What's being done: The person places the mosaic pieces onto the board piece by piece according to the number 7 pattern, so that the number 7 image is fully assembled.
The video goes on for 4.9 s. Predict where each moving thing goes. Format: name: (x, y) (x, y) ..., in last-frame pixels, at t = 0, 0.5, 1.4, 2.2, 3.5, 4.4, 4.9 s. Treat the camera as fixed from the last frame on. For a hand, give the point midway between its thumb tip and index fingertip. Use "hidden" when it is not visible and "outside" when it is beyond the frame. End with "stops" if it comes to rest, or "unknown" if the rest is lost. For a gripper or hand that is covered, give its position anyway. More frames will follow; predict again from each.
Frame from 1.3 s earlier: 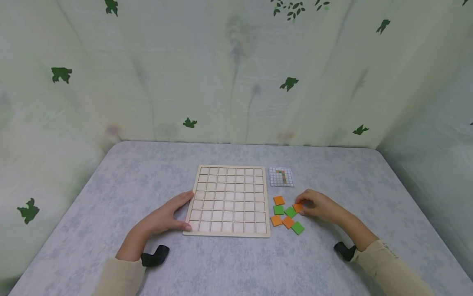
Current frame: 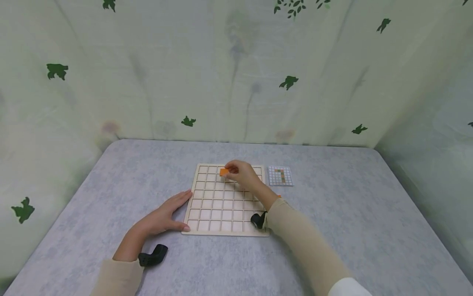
green square tile: (278, 209) (278, 209) (278, 209) (278, 209) (232, 175) (230, 178) (230, 178)
right hand: (217, 172) (213, 178) (251, 177) (270, 210) (225, 173) (231, 169) (263, 186)

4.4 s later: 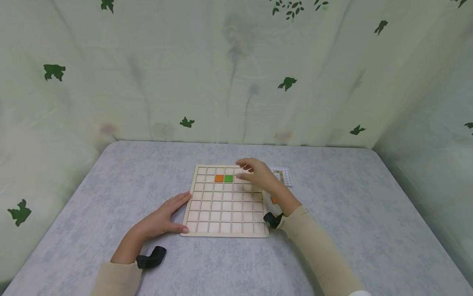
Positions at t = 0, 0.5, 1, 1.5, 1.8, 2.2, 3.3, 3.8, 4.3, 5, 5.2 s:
orange square tile: (274, 200) (274, 200) (277, 200) (258, 182) (241, 169) (239, 177) stops
green square tile: (289, 212) (289, 212) (289, 212) (289, 212) (289, 212) (289, 212) (289, 212) (289, 212) (288, 212) (250, 176) (241, 176)
right hand: (230, 170) (262, 187) (269, 201) (251, 182) (236, 170) (232, 174) (261, 183) (278, 209) (280, 212) (243, 177) (235, 177)

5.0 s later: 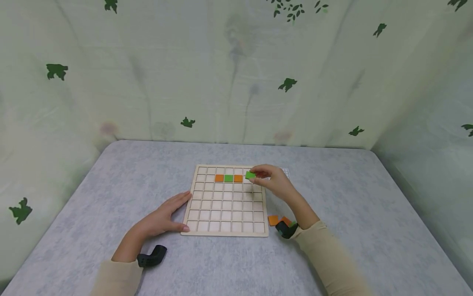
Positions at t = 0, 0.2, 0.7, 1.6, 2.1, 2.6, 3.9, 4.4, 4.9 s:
green square tile: (251, 175) (242, 176) (239, 187) stops
orange square tile: (273, 220) (273, 220) (273, 220) (273, 220) (273, 220) (272, 217) (237, 196) stops
right hand: (243, 176) (235, 177) (231, 187) (250, 183) (265, 216) (264, 217) (230, 195) (256, 190) (282, 216)

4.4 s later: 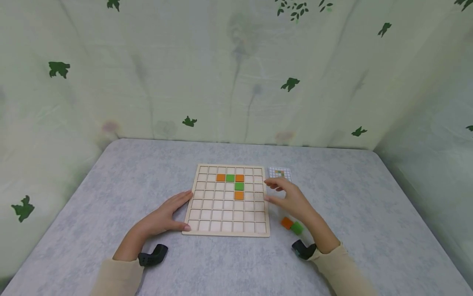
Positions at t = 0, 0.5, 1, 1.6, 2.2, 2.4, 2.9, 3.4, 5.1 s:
green square tile: (297, 228) (297, 228) (297, 229) (286, 217) (245, 202) (241, 204) stops
orange square tile: (287, 223) (287, 223) (287, 223) (287, 223) hidden hidden hidden hidden (245, 210)
right hand: (257, 190) (284, 216) (287, 229) (276, 218) (236, 202) (232, 203) (231, 204) (258, 204) (238, 209)

